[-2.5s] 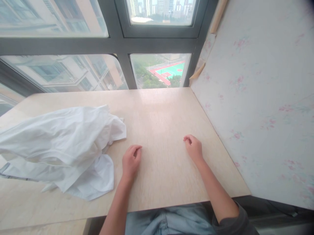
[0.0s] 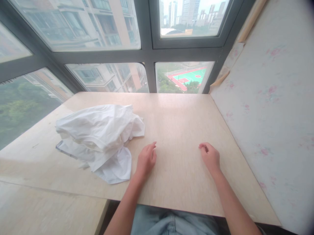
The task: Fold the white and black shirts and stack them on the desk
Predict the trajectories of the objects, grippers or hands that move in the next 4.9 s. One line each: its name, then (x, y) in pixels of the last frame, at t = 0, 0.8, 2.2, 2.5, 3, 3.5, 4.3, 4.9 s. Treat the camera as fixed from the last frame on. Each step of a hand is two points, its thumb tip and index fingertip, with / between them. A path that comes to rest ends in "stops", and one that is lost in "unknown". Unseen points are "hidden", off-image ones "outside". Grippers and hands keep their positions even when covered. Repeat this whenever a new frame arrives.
white T-shirt with small chest logo: (98, 127) (103, 130) (138, 143) (149, 145) (190, 178) (192, 114) (176, 160) (178, 155)
left hand: (153, 151)/(156, 144) (94, 122)/(89, 129) (172, 159)/(176, 158) (151, 140)/(152, 139) (140, 145)/(131, 127) unknown
right hand: (203, 148)/(199, 147) (203, 147)/(198, 146) (207, 150)/(213, 144) (215, 148)/(211, 148) unknown

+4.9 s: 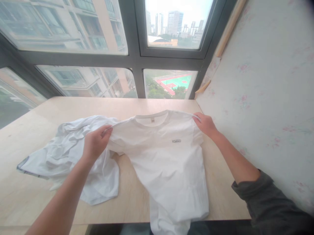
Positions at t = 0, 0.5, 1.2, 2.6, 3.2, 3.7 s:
white T-shirt with small chest logo: (169, 163) (174, 174) (164, 147) (167, 146) (163, 137) (164, 136)
left hand: (111, 130)/(111, 128) (85, 134)/(86, 130) (139, 97)/(135, 93) (144, 176)/(152, 167) (143, 162)/(145, 164) (141, 167)/(144, 170)
right hand: (194, 117)/(192, 117) (254, 124)/(247, 123) (190, 96)/(191, 93) (187, 169)/(187, 157) (175, 167)/(176, 149) (183, 150)/(182, 147)

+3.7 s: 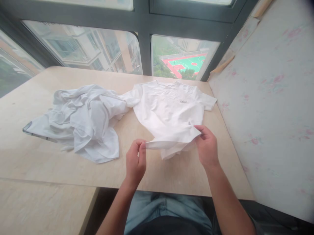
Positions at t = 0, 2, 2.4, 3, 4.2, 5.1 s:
white T-shirt with small chest logo: (169, 116) (170, 139) (170, 139) (164, 139) (163, 140) (161, 139)
crumpled white shirt with dark trim: (82, 122) (82, 122) (82, 122) (80, 119) (74, 111) (74, 111)
left hand: (144, 144)/(147, 148) (85, 178)/(90, 169) (101, 204)/(106, 194) (120, 120)/(121, 111) (121, 95)/(120, 92) (127, 105)/(123, 102)
right hand: (190, 132)/(189, 129) (252, 188)/(250, 181) (245, 203)/(248, 205) (185, 145)/(185, 136) (187, 139)/(186, 131) (187, 141)/(186, 132)

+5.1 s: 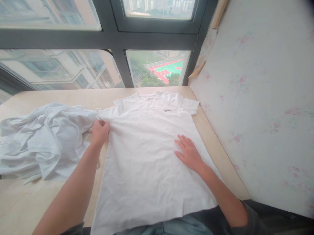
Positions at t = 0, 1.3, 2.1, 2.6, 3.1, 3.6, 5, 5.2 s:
white T-shirt with small chest logo: (152, 151) (155, 145) (155, 145) (155, 142) (153, 141) (154, 143) stops
crumpled white shirt with dark trim: (47, 140) (47, 140) (54, 131) (56, 129) stops
left hand: (109, 123)/(105, 120) (135, 111)/(134, 106) (93, 113)/(92, 113) (107, 110)/(103, 107) (101, 101)/(100, 102) (125, 111)/(124, 111) (130, 118)/(125, 112) (129, 118)/(124, 112)
right hand: (177, 150)/(176, 141) (166, 107)/(167, 102) (163, 107)/(165, 103) stops

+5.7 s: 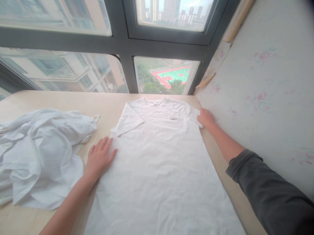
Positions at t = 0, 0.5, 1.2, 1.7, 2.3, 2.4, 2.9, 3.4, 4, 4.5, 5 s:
left hand: (114, 149)/(111, 139) (110, 150)/(109, 141) (110, 150)/(109, 142) (110, 151)/(111, 141) (111, 150)/(110, 141) (111, 150)/(111, 141) (110, 151)/(109, 142) (111, 151)/(110, 142) (114, 171)/(113, 157) (117, 228)/(120, 205) outside
right hand: (200, 116)/(199, 111) (199, 113)/(200, 111) (183, 112)/(182, 106) (194, 128)/(193, 120) (199, 126)/(196, 126) (196, 118)/(193, 117) (184, 105)/(182, 105) (180, 114)/(182, 109) (182, 132)/(182, 123) (204, 201)/(201, 182) outside/(216, 225)

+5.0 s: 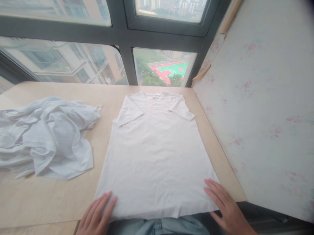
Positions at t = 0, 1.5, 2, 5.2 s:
white T-shirt with small chest logo: (155, 145) (155, 145) (155, 150) (144, 143)
left hand: (104, 218)/(116, 201) (106, 224)/(113, 209) (173, 155)/(169, 141) (151, 190)/(157, 181)
right hand: (212, 206)/(203, 190) (219, 181)/(213, 178) (188, 106)/(189, 103) (166, 98)/(163, 97)

